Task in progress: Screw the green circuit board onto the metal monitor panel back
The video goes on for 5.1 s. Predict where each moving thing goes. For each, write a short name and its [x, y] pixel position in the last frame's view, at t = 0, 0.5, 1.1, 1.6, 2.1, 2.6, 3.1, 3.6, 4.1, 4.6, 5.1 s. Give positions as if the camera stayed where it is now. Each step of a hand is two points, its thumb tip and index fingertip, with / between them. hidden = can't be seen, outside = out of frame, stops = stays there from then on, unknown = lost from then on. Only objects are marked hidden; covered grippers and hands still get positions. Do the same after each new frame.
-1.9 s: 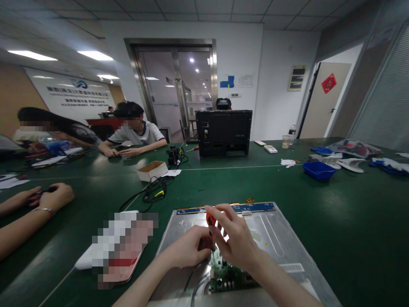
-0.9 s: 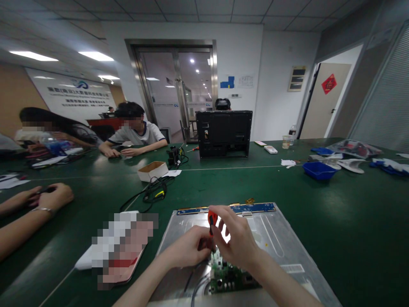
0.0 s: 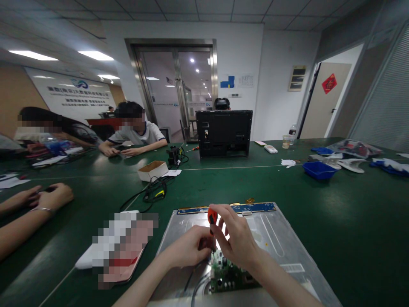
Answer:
right hand: [214, 226]/[209, 210] [216, 225]/[207, 210] [216, 226]/[212, 210] [213, 226]/[211, 213] [212, 228]/[212, 211] [215, 226]/[212, 212] [213, 227]/[215, 215] [216, 226]/[211, 210] [213, 227]/[213, 215] [214, 227]/[210, 211] [215, 226]/[208, 211]

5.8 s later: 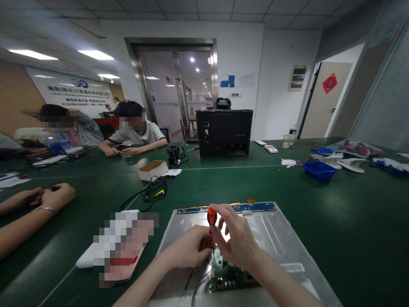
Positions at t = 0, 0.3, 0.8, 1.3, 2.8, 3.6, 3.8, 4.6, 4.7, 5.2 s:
right hand: [215, 229]/[209, 210] [212, 228]/[213, 213] [214, 229]/[210, 208] [215, 227]/[209, 205] [213, 229]/[210, 207] [214, 230]/[210, 206] [211, 228]/[210, 207] [213, 226]/[206, 207] [215, 227]/[208, 204] [214, 226]/[210, 201]

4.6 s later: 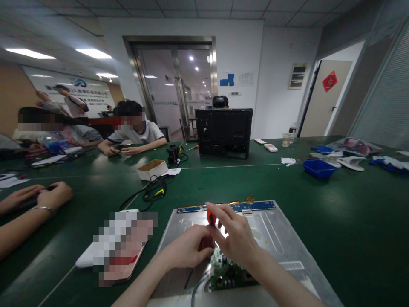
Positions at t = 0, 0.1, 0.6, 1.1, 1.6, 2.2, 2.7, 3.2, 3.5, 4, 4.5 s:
right hand: [213, 225]/[206, 206] [214, 226]/[207, 203] [213, 225]/[209, 200] [211, 226]/[205, 205] [211, 227]/[206, 204] [214, 227]/[212, 199] [210, 227]/[209, 207] [212, 229]/[208, 204] stops

